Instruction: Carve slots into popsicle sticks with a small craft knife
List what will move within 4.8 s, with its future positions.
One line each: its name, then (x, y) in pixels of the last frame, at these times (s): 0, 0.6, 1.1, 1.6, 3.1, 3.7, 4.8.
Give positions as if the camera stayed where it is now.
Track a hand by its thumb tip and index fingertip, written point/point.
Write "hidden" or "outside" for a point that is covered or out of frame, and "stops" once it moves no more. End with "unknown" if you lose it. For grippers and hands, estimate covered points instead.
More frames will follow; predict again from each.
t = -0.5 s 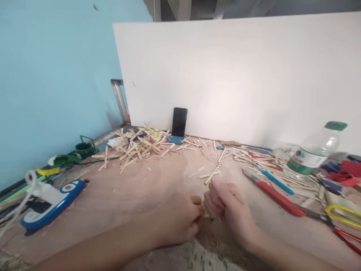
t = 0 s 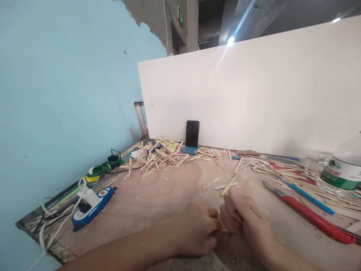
small craft knife: (232, 230) (232, 230) (222, 216) (218, 220) (212, 221) stops
left hand: (214, 235)/(220, 236) (215, 237)/(217, 233) (217, 230)/(210, 237) (210, 229)/(208, 236) (209, 231)/(209, 239) stops
right hand: (228, 187)/(238, 221) (232, 183)/(240, 220) (233, 178)/(245, 208) (217, 178)/(244, 212) (208, 184)/(236, 213) stops

